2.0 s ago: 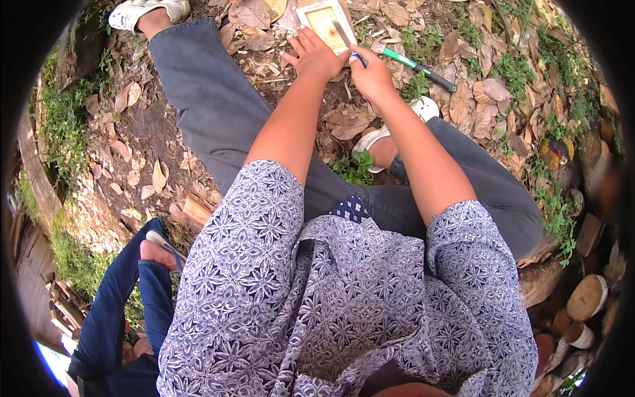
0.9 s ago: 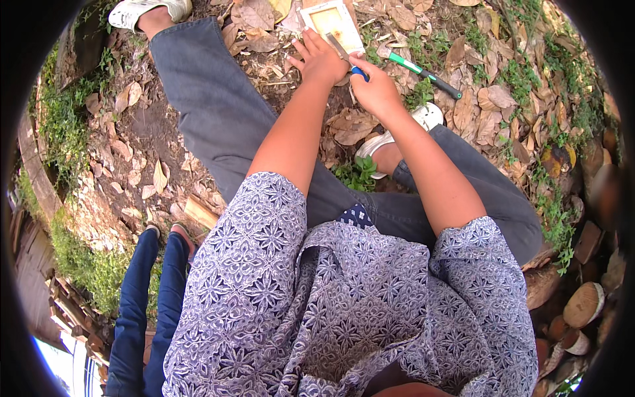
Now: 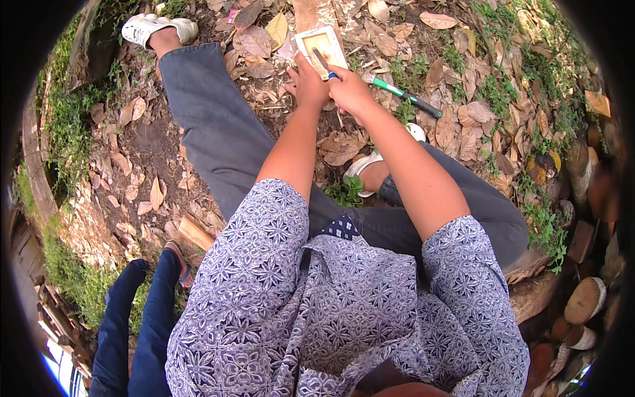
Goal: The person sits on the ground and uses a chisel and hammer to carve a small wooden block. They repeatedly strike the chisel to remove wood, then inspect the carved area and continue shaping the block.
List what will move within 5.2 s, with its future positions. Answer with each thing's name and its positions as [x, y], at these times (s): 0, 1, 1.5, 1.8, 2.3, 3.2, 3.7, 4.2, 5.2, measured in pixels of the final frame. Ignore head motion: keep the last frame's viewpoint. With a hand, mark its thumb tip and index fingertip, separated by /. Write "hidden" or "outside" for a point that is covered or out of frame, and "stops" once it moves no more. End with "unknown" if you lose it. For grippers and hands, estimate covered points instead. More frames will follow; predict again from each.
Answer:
small wooden box: [321, 51] [318, 46] [307, 61] [296, 35] [281, 45] [294, 10] [269, 20] [289, 23] [281, 15]
blue-handled chisel: [327, 69] [350, 66] [361, 82] [454, 80] [456, 77] [467, 118] [432, 147] [456, 123] [472, 140]
left hand: [334, 79]/[295, 53] [336, 67]/[296, 50] [294, 63]/[285, 51] [273, 71]/[290, 37] [277, 72]/[273, 38] [205, 32]/outside [193, 21]/outside [215, 24]/outside [182, 37]/outside
right hand: [331, 80]/[329, 68] [346, 79]/[353, 63] [378, 98]/[366, 79] [481, 119]/[465, 87] [471, 114]/[467, 81] [478, 165]/[477, 123] [450, 187]/[441, 151] [471, 168]/[466, 129] [492, 178]/[486, 142]

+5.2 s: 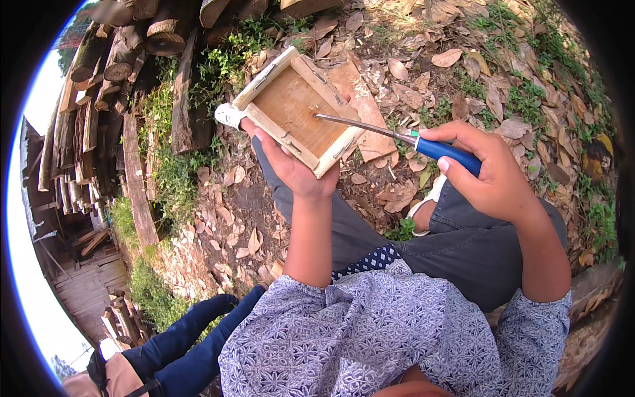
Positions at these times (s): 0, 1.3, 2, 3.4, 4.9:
small wooden box: [299, 111] [314, 116] [369, 143] [285, 194] [379, 137]
blue-handled chisel: [414, 142] [413, 143] [420, 135] [422, 163] [381, 161]
left hand: [250, 133]/[280, 89] [287, 127]/[309, 111] [369, 148]/[357, 138] [312, 291]/[317, 208] [376, 159]/[362, 144]
right hand: [450, 163]/[430, 139] [437, 158]/[424, 141] [424, 155]/[425, 138] [425, 168]/[423, 155] [387, 172]/[388, 161]

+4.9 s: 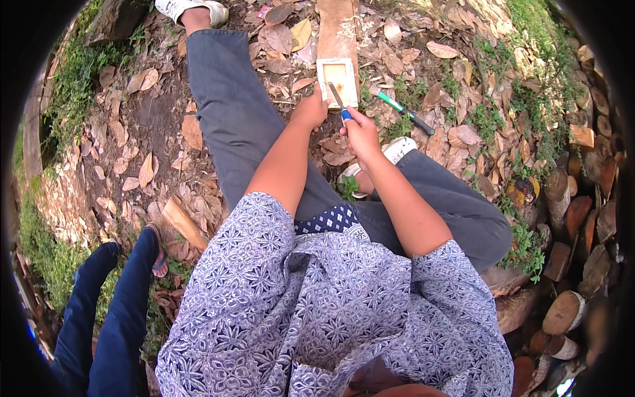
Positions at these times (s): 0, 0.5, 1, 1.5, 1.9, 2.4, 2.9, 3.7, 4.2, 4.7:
small wooden box: [337, 82] [337, 80] [333, 77] [343, 85] [343, 86] [343, 86] [322, 65] hidden hidden outside
blue-handled chisel: [342, 108] [338, 105] [356, 87] [365, 102] [345, 112] [346, 112] [466, 84] [521, 73] [572, 59] [548, 29]
left hand: [325, 103]/[316, 81] [322, 98]/[320, 91] [321, 91]/[319, 80] [334, 103]/[309, 78] [334, 114]/[315, 79] [333, 114]/[315, 79] [335, 63]/[302, 39] unknown
right hand: [347, 122]/[347, 110] [338, 117]/[341, 106] [354, 105]/[362, 89] [359, 119]/[365, 102] [349, 125]/[351, 108] [349, 128]/[350, 109] [467, 110]/[468, 81] [512, 125]/[517, 83] [563, 66]/[542, 45] [529, 19]/[497, 17]

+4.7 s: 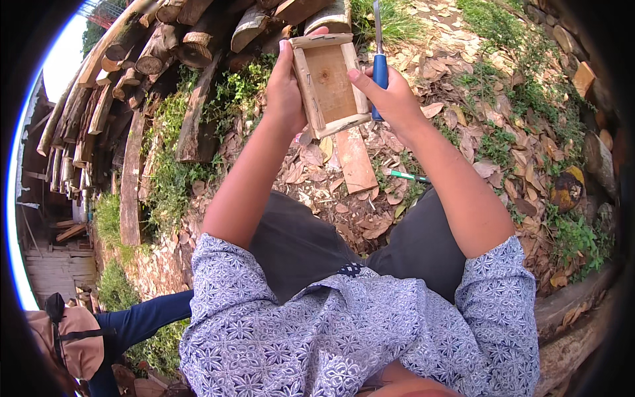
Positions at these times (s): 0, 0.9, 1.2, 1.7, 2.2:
small wooden box: [329, 84] [277, 71] [270, 74] [277, 76] [313, 105]
blue-handled chisel: [380, 53] [329, 74] [311, 97] [336, 74] [353, 64]
left hand: [281, 45]/[324, 35] [258, 71]/[268, 66] [250, 74]/[262, 67] [253, 73]/[268, 66] [202, 132]/[187, 56]
right hand: [349, 76]/[363, 82] [313, 92]/[314, 101] [293, 120]/[305, 128] [307, 96]/[327, 106] [329, 91]/[352, 88]

